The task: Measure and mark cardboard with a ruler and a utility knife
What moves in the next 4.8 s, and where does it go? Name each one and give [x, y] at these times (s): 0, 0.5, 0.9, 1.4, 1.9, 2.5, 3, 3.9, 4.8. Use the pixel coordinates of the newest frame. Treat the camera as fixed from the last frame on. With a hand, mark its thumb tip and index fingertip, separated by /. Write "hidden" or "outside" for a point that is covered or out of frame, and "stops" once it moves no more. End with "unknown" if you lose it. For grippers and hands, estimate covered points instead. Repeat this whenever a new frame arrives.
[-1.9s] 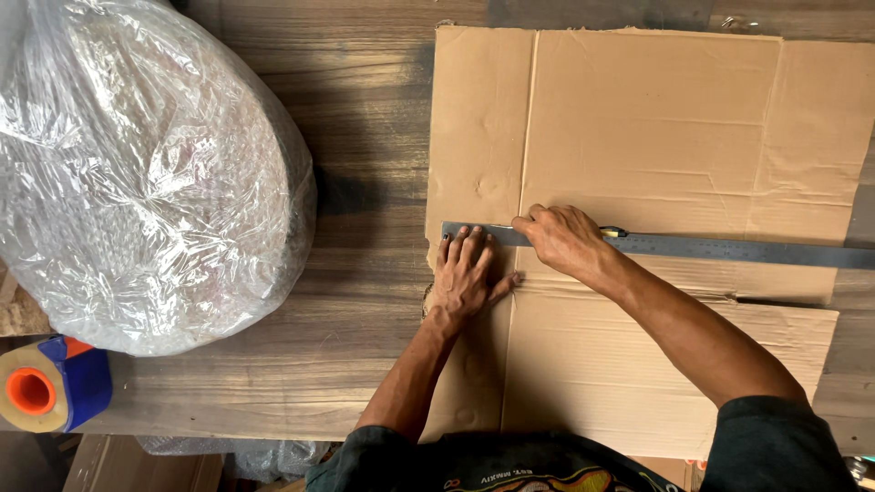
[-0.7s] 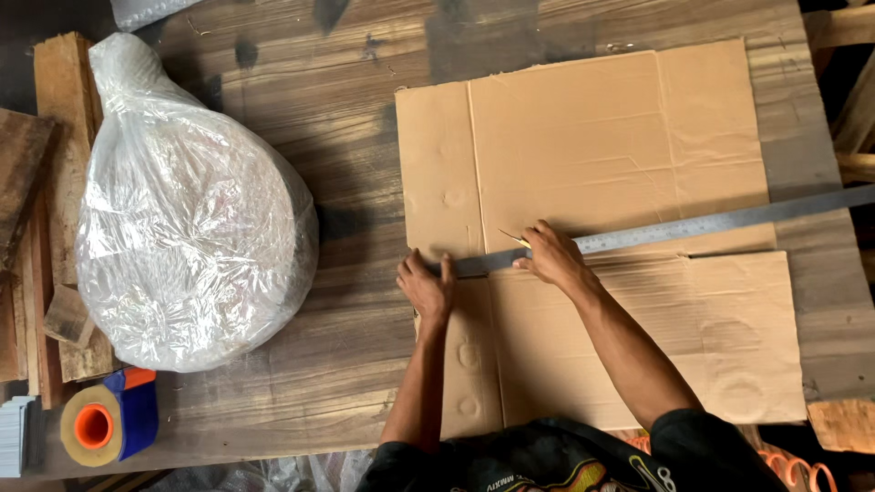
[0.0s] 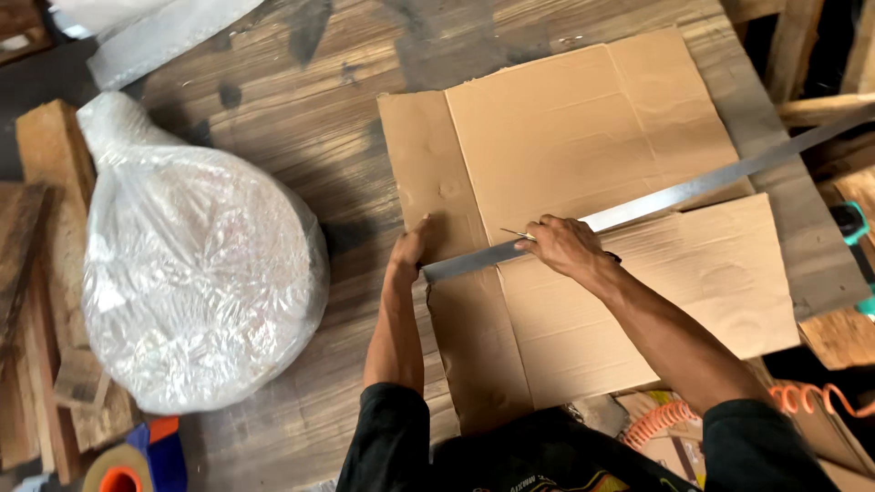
flattened brown cardboard box: [581, 205] [575, 215] [570, 230] [570, 230] [570, 230] [570, 230] [566, 248] [625, 236] [609, 260]
long steel ruler: [663, 200] [645, 235] [599, 258] [368, 262] [205, 293] [543, 160] stops
yellow utility knife: [554, 245] [560, 270] [512, 282] [423, 296] [336, 329] [353, 309] stops
left hand: [432, 211]/[420, 231] [428, 209]/[431, 229] [385, 230]/[386, 233] [335, 404]/[353, 370] [356, 403]/[353, 392] [370, 341]/[358, 331] [444, 265]/[402, 260] [517, 322]/[510, 310] unknown
right hand: [522, 245]/[535, 242] [510, 268]/[528, 265] [460, 281]/[483, 277] [371, 342]/[384, 316] [334, 366]/[333, 337] [369, 308]/[386, 274] [561, 371]/[622, 376] [640, 379]/[678, 382] [598, 364]/[648, 326]

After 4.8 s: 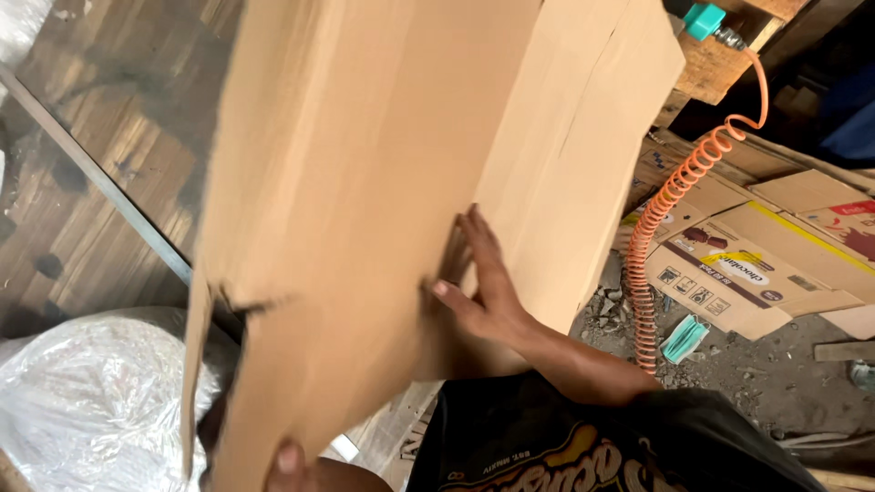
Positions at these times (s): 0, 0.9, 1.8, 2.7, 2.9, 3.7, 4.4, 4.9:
flattened brown cardboard box: [410, 178] [383, 144] [403, 132] [357, 92] [357, 69] [357, 51] [345, 129] [342, 132]
right hand: [435, 281]/[461, 215] [479, 345]/[507, 310] [593, 318]/[602, 307] [563, 111]/[569, 103] [548, 56]/[556, 59] [454, 172]/[442, 124] [457, 163]/[442, 113] [417, 205]/[400, 161]

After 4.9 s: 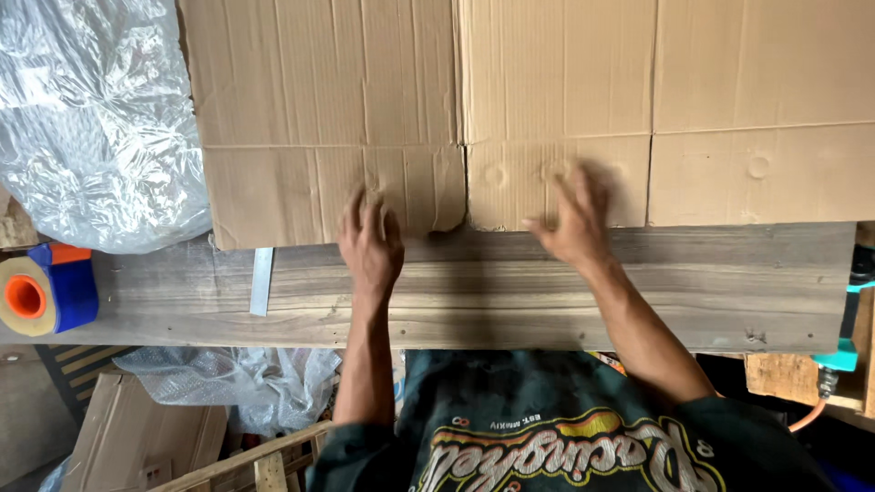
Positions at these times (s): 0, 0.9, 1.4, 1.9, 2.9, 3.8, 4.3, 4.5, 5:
flattened brown cardboard box: [547, 96] [506, 78] [511, 76] [545, 76] [560, 65] [556, 62] [564, 59] [572, 88] [572, 88]
long steel ruler: [261, 277] [261, 277] [261, 277] [261, 277] [261, 277] [234, 220] [217, 185] [154, 71] [52, 71]
yellow utility knife: [279, 189] [279, 189] [279, 189] [279, 189] [279, 189] [225, 186] [185, 184] [121, 211] [46, 309]
left hand: [388, 215]/[385, 197] [259, 201]/[195, 202] [299, 212]/[291, 205] [302, 217]/[292, 181] [283, 185]/[278, 149] [272, 232]/[271, 225] [211, 228]/[216, 237] [156, 257]/[165, 272] [127, 330]/[138, 339]
right hand: [518, 219]/[551, 173] [359, 213]/[380, 162] [308, 211]/[319, 150] [323, 181]/[309, 139] [308, 116]/[313, 109] [293, 213]/[296, 170] [291, 217]/[293, 179] [293, 219]/[297, 184] [312, 208]/[329, 171]

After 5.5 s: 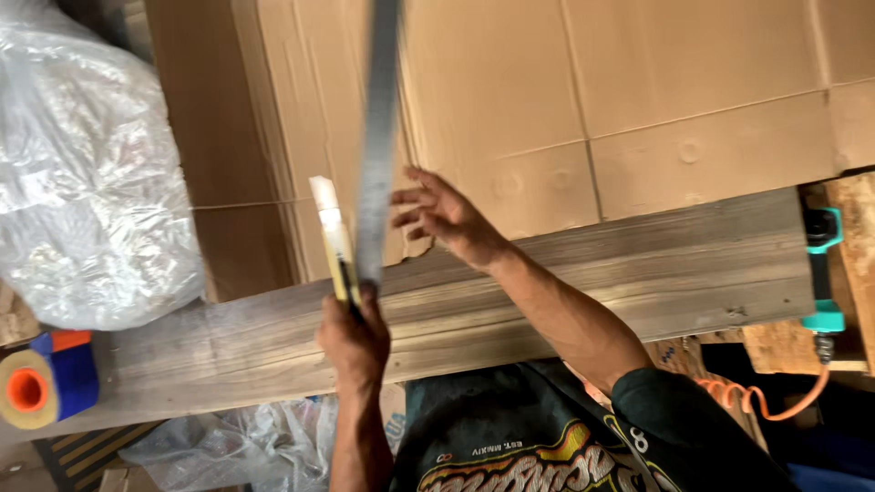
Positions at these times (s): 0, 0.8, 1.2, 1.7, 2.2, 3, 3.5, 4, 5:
long steel ruler: [380, 96] [794, 126] [780, 140] [699, 191] [593, 211] [645, 206] [704, 194] [828, 135] [779, 123]
yellow utility knife: [336, 253] [508, 203] [490, 199] [492, 211] [466, 230] [653, 241] [688, 223] stops
left hand: [365, 289]/[351, 304] [496, 228]/[476, 220] [485, 226]/[464, 228] [481, 237]/[462, 239] [462, 259]/[448, 263] [527, 275]/[519, 245] [597, 243]/[594, 220] [606, 226]/[601, 211] [593, 240]/[591, 227]
right hand: [421, 216]/[407, 167] [582, 219]/[594, 207] [590, 204]/[598, 179] [597, 215]/[619, 206] [462, 259]/[462, 218] [646, 241]/[651, 228] [666, 218]/[680, 192] [669, 210]/[672, 198] [679, 211]/[673, 198]

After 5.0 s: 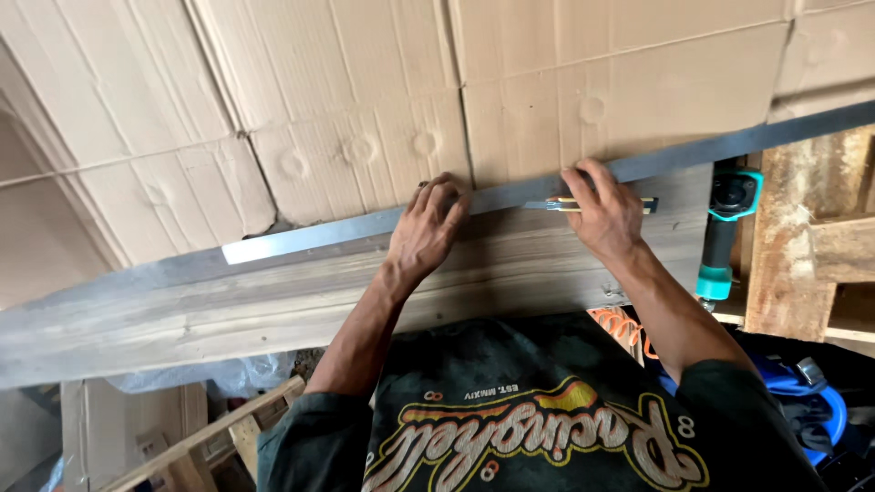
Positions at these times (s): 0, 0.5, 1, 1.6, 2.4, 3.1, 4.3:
long steel ruler: [608, 171] [631, 166] [631, 163] [632, 128] [611, 97] stops
yellow utility knife: [581, 205] [585, 202] [577, 180] [569, 151] [576, 126] [581, 129] [582, 131]
left hand: [466, 215]/[465, 200] [467, 216]/[472, 202] [465, 206]/[464, 184] [463, 178]/[447, 155] [452, 149]/[438, 126] [457, 150]/[440, 130] [461, 148]/[444, 130]
right hand: [568, 185]/[562, 169] [569, 183]/[567, 167] [551, 185]/[567, 160] [545, 162]/[551, 127] [545, 131]/[551, 102] [553, 131]/[558, 104] [557, 130]/[560, 104]

